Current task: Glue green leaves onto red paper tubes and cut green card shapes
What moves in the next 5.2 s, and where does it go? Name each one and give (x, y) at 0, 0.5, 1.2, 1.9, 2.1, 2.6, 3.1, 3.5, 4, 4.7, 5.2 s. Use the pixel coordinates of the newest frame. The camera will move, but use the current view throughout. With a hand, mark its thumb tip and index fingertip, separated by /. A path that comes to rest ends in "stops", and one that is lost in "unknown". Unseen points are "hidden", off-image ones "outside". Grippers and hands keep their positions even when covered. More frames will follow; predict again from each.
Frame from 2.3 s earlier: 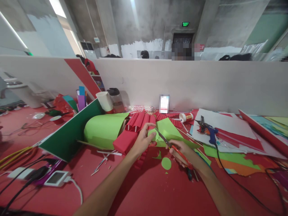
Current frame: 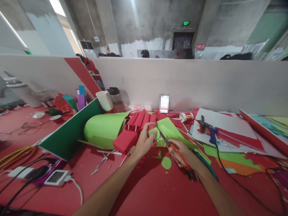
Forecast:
left hand: (158, 131)/(156, 125) (158, 131)/(156, 125) (158, 133)/(157, 125) (161, 134)/(158, 126) (160, 134)/(158, 126) (158, 133)/(157, 125) (159, 134)/(158, 126) (159, 134)/(158, 125) (159, 135)/(157, 125) stops
right hand: (167, 148)/(165, 149) (166, 149)/(166, 148) (166, 149)/(167, 150) (167, 150)/(169, 152) stops

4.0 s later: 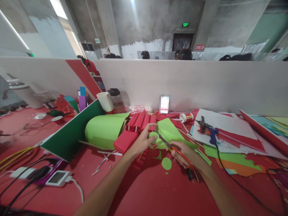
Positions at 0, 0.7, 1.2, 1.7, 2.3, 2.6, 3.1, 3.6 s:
scissors with red and yellow handles: (172, 148) (172, 148) (172, 148) (173, 147) (193, 137) (183, 135) (184, 135) (204, 132)
green card sheet with round holes: (171, 133) (171, 133) (171, 133) (171, 134) (172, 151) (172, 151) (172, 152) (187, 149)
green card circle: hidden hidden hidden hidden (151, 133) (155, 146) (153, 154) (153, 148)
left hand: (159, 136)/(158, 126) (159, 137)/(158, 127) (159, 138)/(158, 127) (162, 138)/(159, 128) (153, 128)/(153, 132) (159, 142)/(156, 145) (157, 148)/(156, 149) (158, 144)/(155, 147)
right hand: (167, 152)/(170, 154) (167, 153)/(168, 153) (167, 153)/(169, 153) (169, 147)/(168, 151) (193, 142)/(184, 138) (181, 139)/(182, 134) (185, 141)/(182, 135) (200, 138)/(197, 132)

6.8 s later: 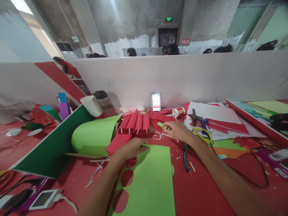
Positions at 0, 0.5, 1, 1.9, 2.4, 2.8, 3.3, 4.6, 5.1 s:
green card sheet with round holes: (148, 182) (146, 181) (146, 181) (153, 181) (155, 181) (157, 182) (157, 180) stops
green card circle: (152, 129) (152, 128) (152, 128) (156, 142) (156, 140) (159, 139) (159, 138) (156, 140) (157, 139)
green card circle: hidden hidden hidden (158, 148) (163, 154) (163, 154) (164, 156) (159, 142) (161, 146)
left hand: (149, 150)/(148, 149) (145, 147)/(149, 142) (145, 145)/(147, 142) (154, 140)/(154, 140) (158, 148)/(157, 139) (163, 164)/(162, 150) (163, 162)/(162, 155) (157, 139)/(154, 143) (158, 141)/(157, 144)
right hand: (165, 131)/(163, 128) (149, 130)/(149, 127) (149, 128)/(150, 125) (161, 137)/(152, 135) (157, 143)/(155, 137) (158, 143)/(155, 140) (161, 138)/(159, 139) (159, 141)/(157, 132) (157, 141)/(157, 135)

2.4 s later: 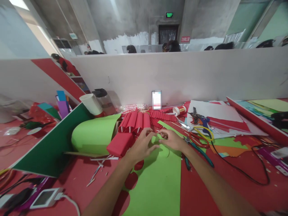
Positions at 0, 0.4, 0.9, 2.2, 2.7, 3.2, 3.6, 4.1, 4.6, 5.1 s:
green card circle: (157, 139) (160, 138) (160, 136) (157, 138) (158, 137) (158, 138) (157, 139) (157, 141) (149, 152) (154, 141)
green card circle: (164, 151) (164, 151) (165, 154) (161, 140) (162, 144) (159, 141) (159, 142) (160, 144) (160, 145) hidden
left hand: (160, 146)/(158, 137) (164, 162)/(163, 148) (164, 161)/(163, 153) (158, 137)/(155, 141) (159, 140)/(158, 143) (156, 138)/(154, 139) (150, 139)/(155, 140) (154, 139)/(157, 138) (150, 156)/(150, 153) (158, 143)/(149, 144)
right hand: (158, 141)/(155, 135) (159, 142)/(156, 138) (162, 136)/(160, 137) (160, 139)/(158, 131) (158, 139)/(158, 134) (158, 139)/(157, 136) (159, 136)/(156, 136) (159, 142)/(157, 137) (159, 143)/(157, 140) (156, 140)/(156, 139)

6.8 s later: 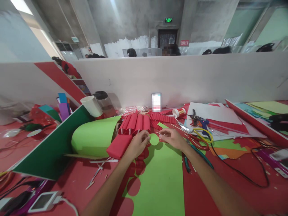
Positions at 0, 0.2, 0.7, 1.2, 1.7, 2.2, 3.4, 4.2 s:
green card circle: (154, 139) (155, 140) (163, 135) (162, 136) (166, 140) (163, 138) stops
left hand: (151, 138)/(150, 140) (151, 138)/(150, 140) (153, 146)/(154, 147) (153, 148)/(156, 145) (153, 148)/(156, 146) (154, 149)/(157, 144) (156, 150)/(160, 142) (158, 152)/(162, 149)
right hand: (159, 137)/(158, 135) (158, 139)/(157, 137) (166, 135)/(164, 132) (167, 134)/(165, 132) (168, 137)/(165, 135) (164, 135)/(163, 135) (189, 150)/(185, 141) (172, 145)/(159, 140)

